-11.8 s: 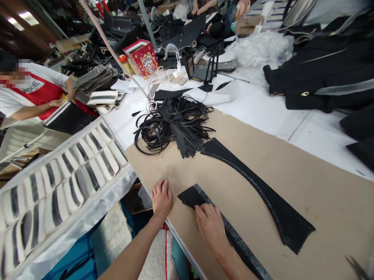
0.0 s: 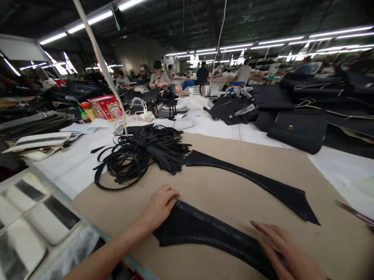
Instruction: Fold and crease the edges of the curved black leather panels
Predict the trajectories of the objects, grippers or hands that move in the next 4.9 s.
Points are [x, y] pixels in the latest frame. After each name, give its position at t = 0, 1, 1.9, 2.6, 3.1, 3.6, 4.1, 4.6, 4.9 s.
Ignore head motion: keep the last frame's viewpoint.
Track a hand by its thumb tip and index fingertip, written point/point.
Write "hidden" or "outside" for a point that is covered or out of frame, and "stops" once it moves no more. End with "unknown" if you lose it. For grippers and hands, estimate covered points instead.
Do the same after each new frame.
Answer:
curved black leather panel: [225, 237] [235, 242] [243, 247] [242, 246] [250, 248] [255, 253] [252, 251] [249, 250] [245, 245]
left hand: [173, 199]/[180, 198] [177, 202]/[181, 206] [179, 209]/[181, 211] [172, 210]/[183, 209] [180, 210]/[190, 207] [178, 217]/[190, 210] [179, 221]/[194, 217] [186, 223]/[203, 221] [192, 226]/[212, 224]

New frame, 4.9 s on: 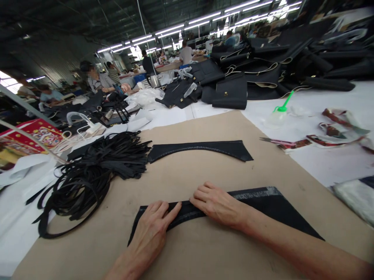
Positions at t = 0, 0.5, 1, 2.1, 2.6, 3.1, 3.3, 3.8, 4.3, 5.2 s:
left hand: [164, 216]/[180, 204] [174, 215]/[188, 203] [180, 213]/[196, 200] [201, 211]/[217, 198] [206, 207]/[220, 198] [226, 205]/[237, 196] [226, 205]/[238, 194] [233, 203]/[248, 192] [240, 200]/[249, 192] [246, 201]/[262, 191]
right hand: [196, 205]/[196, 205] [201, 207]/[197, 204] [217, 202]/[217, 204] [237, 197]/[231, 199] [249, 201]/[237, 197] [255, 194]/[243, 192] [264, 193]/[253, 194] [274, 196]/[260, 194] [279, 189]/[265, 189] [285, 193]/[270, 190]

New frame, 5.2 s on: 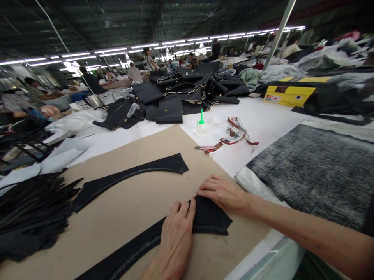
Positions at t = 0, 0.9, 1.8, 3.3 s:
left hand: [181, 216]/[193, 199] [185, 214]/[198, 196] [187, 215]/[196, 197] outside
right hand: [205, 195]/[198, 196] [209, 197]/[203, 187] [212, 200]/[200, 196] [207, 212]/[196, 201]

